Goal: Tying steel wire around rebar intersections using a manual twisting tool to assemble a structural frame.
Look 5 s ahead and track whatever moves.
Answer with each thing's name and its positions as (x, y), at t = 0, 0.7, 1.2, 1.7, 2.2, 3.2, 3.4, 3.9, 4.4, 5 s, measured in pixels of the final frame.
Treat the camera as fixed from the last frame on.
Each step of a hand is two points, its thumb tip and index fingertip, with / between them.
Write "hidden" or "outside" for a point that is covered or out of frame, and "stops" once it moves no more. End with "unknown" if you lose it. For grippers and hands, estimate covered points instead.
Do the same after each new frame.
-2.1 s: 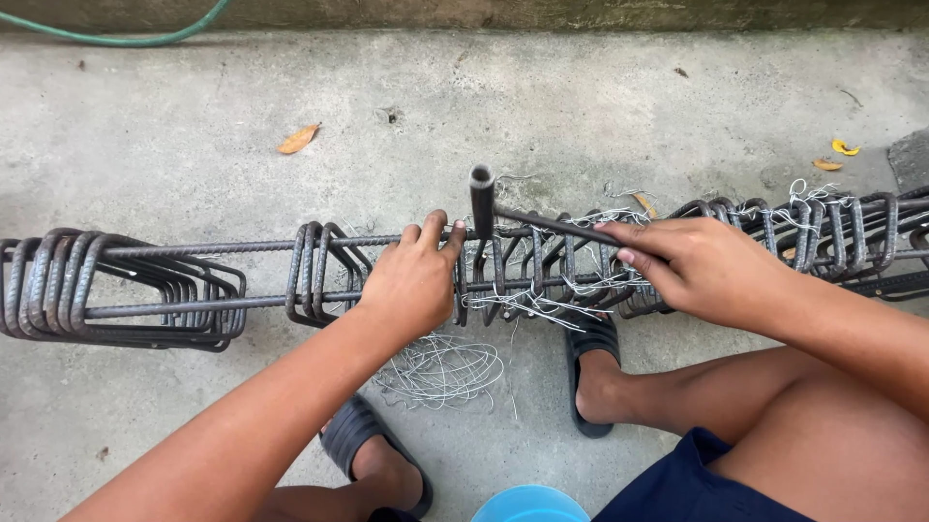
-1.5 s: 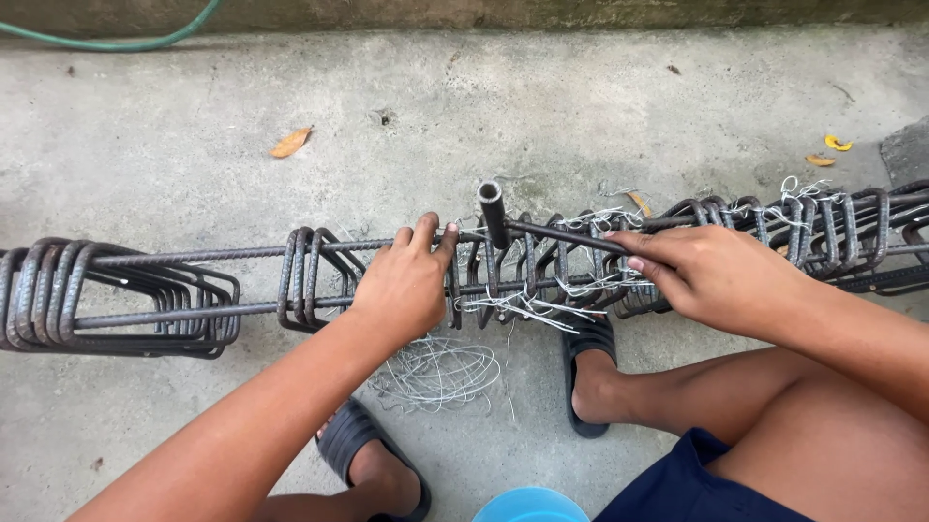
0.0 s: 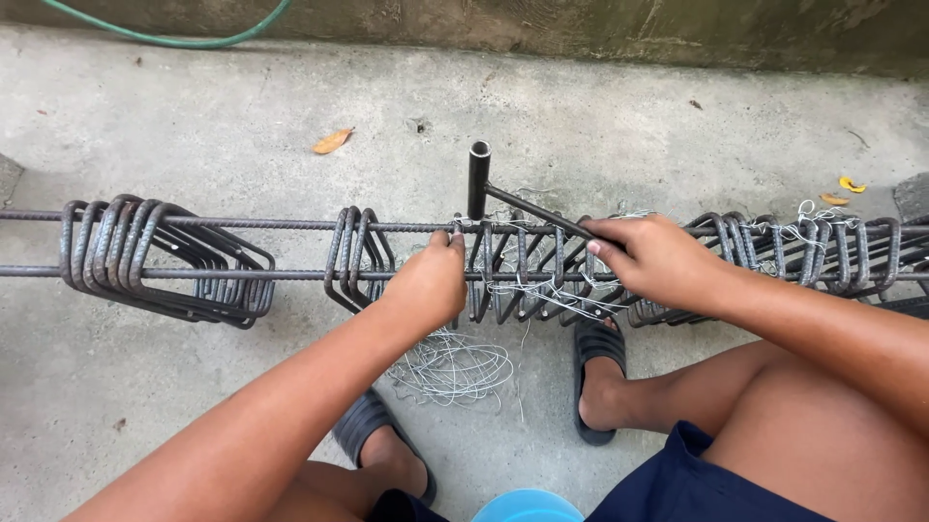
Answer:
T-shaped metal twisting tool: (511, 200) (504, 200) (530, 36) (567, 187) (540, 151) (538, 135) (523, 140) (430, 34) (483, 94) (540, 116)
rectangular rebar stirrup: (364, 261) (364, 261) (381, 259) (372, 252) (372, 252) (372, 252) (372, 252) (372, 252) (372, 252) (437, 250)
left hand: (449, 276)/(451, 241) (340, 212)/(330, 210) (361, 227)/(336, 248) (317, 212)/(291, 229) (312, 224)/(296, 229) (309, 194)/(290, 229) (293, 201)/(276, 229) (301, 206)/(286, 215) stops
right hand: (598, 249)/(581, 234) (602, 243)/(591, 233) (581, 194)/(589, 184) (567, 226)/(556, 217) (509, 228)/(509, 195) (565, 153)/(580, 137) (530, 162)/(550, 176) (455, 91)/(472, 90) (422, 95)/(421, 126) (481, 132)/(501, 167)

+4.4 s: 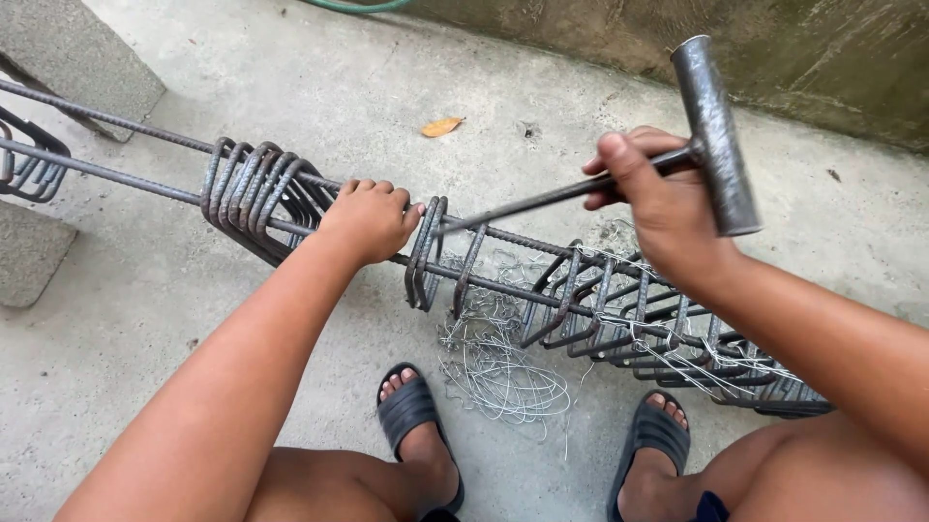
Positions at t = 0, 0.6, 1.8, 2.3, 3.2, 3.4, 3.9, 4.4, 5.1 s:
T-shaped metal twisting tool: (675, 157) (720, 189) (815, 191) (738, 232) (749, 199) (677, 175) (636, 184) (637, 187) (615, 197)
rectangular rebar stirrup: (467, 270) (543, 285) (552, 287) (532, 279) (534, 276) (544, 278) stops
left hand: (418, 205)/(396, 209) (419, 209)/(398, 206) (413, 209)/(395, 206) (414, 209)/(397, 204) (417, 207)/(398, 204) (418, 207)/(399, 204) (419, 207)/(401, 204) (423, 205)/(410, 183) (544, 277)/(518, 285)
right hand: (606, 143)/(590, 171) (647, 189)/(653, 228) (759, 189)/(747, 200) (683, 230)/(670, 234) (668, 185)/(669, 190) (617, 178)/(615, 185) (592, 189)/(586, 197) (599, 193)/(604, 206) (580, 208)/(589, 220)

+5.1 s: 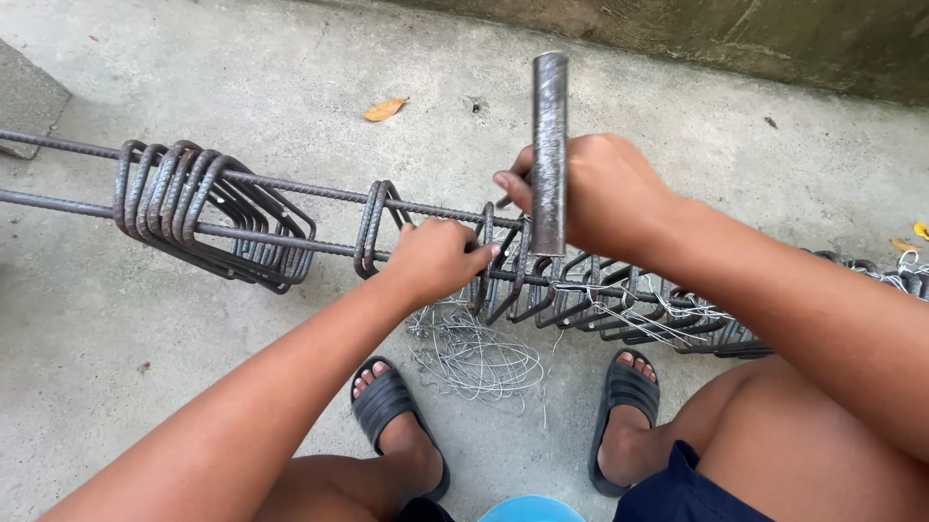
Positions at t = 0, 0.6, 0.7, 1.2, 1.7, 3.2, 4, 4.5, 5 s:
T-shaped metal twisting tool: (546, 162) (616, 143) (587, 170) (549, 183) (568, 172) (716, 395) (747, 405) (774, 352) (718, 408)
rectangular rebar stirrup: (482, 260) (479, 258) (478, 256) (485, 255) (482, 256) (478, 231) (475, 239) (476, 250) (470, 255)
left hand: (492, 253)/(469, 265) (488, 252)/(477, 263) (486, 248)/(475, 260) (487, 250)/(476, 262) (487, 251)/(475, 260) (474, 243)/(465, 263) stops
right hand: (512, 178)/(524, 190) (566, 162)/(576, 201) (546, 188)/(553, 221) (510, 212)/(514, 230) (525, 196)/(529, 218) (749, 409)/(742, 404) (745, 431)/(768, 424) (728, 377)/(753, 391) (696, 472)/(748, 439)

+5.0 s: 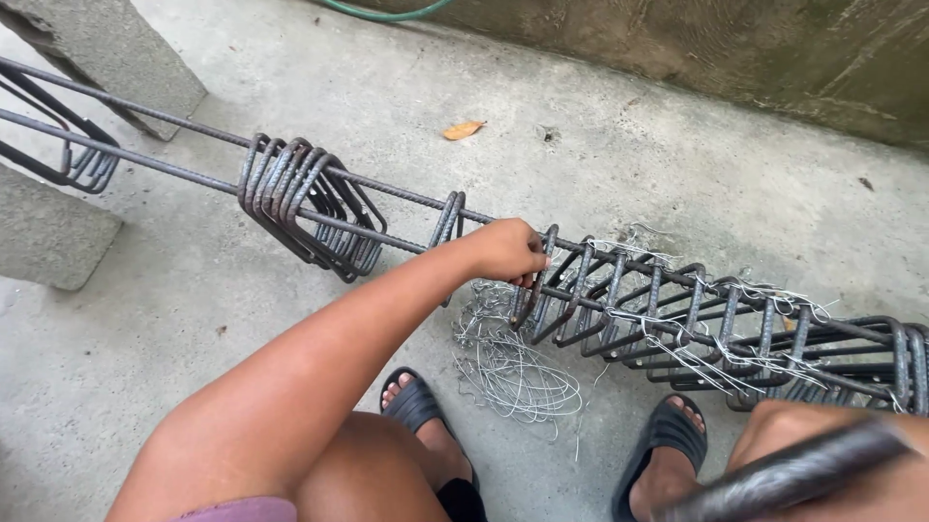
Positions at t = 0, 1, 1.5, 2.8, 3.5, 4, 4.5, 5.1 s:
T-shaped metal twisting tool: (784, 476) (777, 393) (762, 340) (707, 248) (716, 204) (751, 188) (783, 178) (846, 185)
rectangular rebar stirrup: (534, 278) (562, 278) stops
piece of steel tie wire: hidden hidden hidden (550, 316) (629, 232) (654, 190) (654, 283) (708, 286)
left hand: (542, 266)/(533, 276) (559, 350)/(530, 357) (506, 411)/(498, 413) (549, 322)/(527, 336) (617, 250)/(610, 277) (703, 281)/(619, 196) (672, 305)/(665, 305) (712, 327)/(708, 342)
right hand: outside/(815, 515) (771, 429)/(700, 388) (740, 372)/(686, 340) (692, 283)/(654, 246) (677, 250)/(655, 196) (693, 221)/(676, 166) (724, 195)/(709, 122) (763, 203)/(767, 118)

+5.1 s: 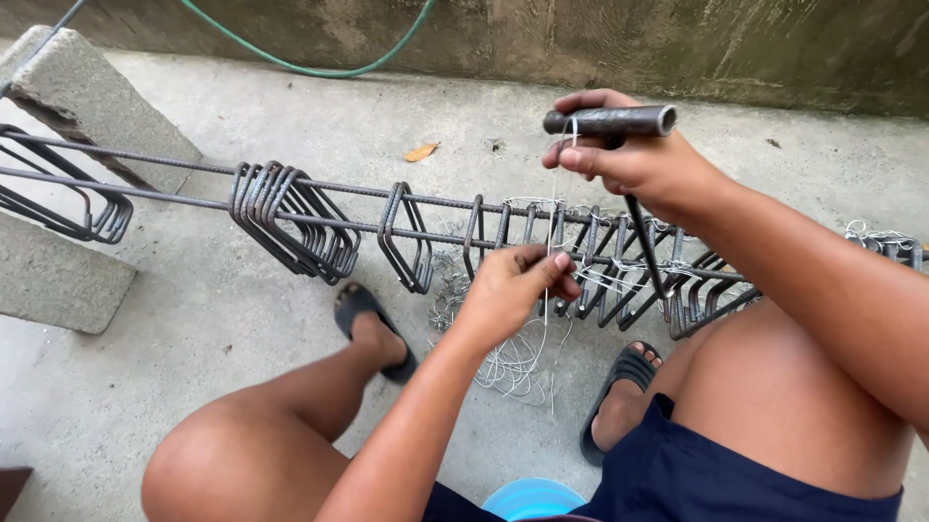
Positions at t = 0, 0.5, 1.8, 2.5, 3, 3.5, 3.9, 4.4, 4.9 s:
T-shaped metal twisting tool: (613, 133) (613, 170) (480, 198) (472, 213) (479, 192) (483, 179) (492, 174) stops
piece of steel tie wire: (553, 225) (514, 279) (462, 284) (465, 287) (463, 265) stops
left hand: (565, 256)/(573, 272) (520, 309)/(537, 327) (478, 319)/(492, 336) (479, 321)/(495, 337) (461, 293)/(474, 309) stops
right hand: (561, 155)/(558, 99) (589, 193)/(577, 162) (525, 209)/(529, 213) (514, 221)/(525, 230) (524, 204)/(524, 211) (522, 191)/(527, 199) (533, 187)/(534, 195) (527, 194)/(530, 202) (526, 194)/(531, 205)

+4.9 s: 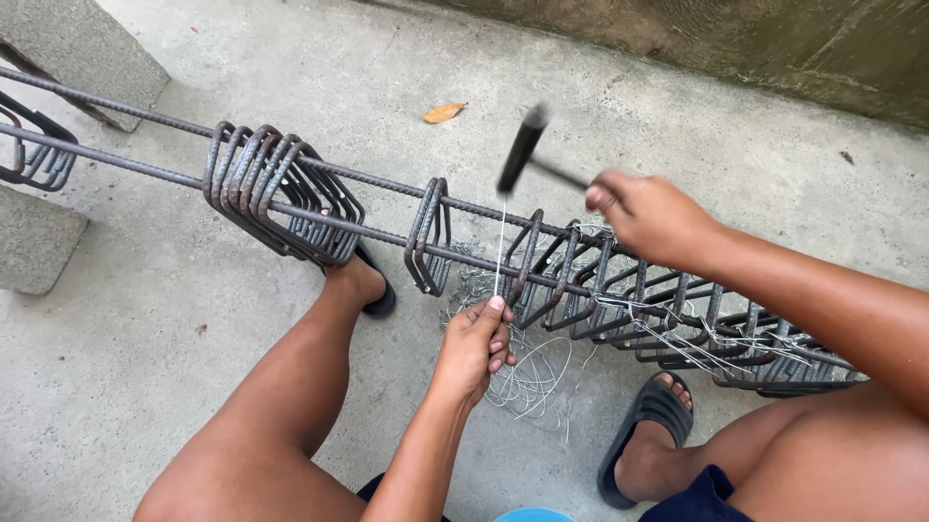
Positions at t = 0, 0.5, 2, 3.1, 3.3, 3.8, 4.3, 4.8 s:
T-shaped metal twisting tool: (547, 168) (555, 157) (540, 181) (535, 187) (538, 177) (537, 185) (528, 208) (522, 234)
piece of steel tie wire: (499, 261) (498, 260) (499, 275) (497, 271) (493, 268) (493, 260) (491, 265) (485, 276)
left hand: (493, 299)/(507, 319) (491, 299)/(506, 318) (495, 317)/(508, 337) (491, 310)/(506, 330) (487, 307)/(502, 326) (486, 294)/(501, 313) (482, 291)/(496, 309) (477, 288)/(489, 303)
right hand: (591, 193)/(591, 205) (596, 186)/(592, 190) (587, 202)/(590, 213) (589, 202)/(598, 210) (587, 194)/(593, 201) (585, 202)/(591, 217) (576, 224)/(588, 229) (573, 245)/(579, 254)

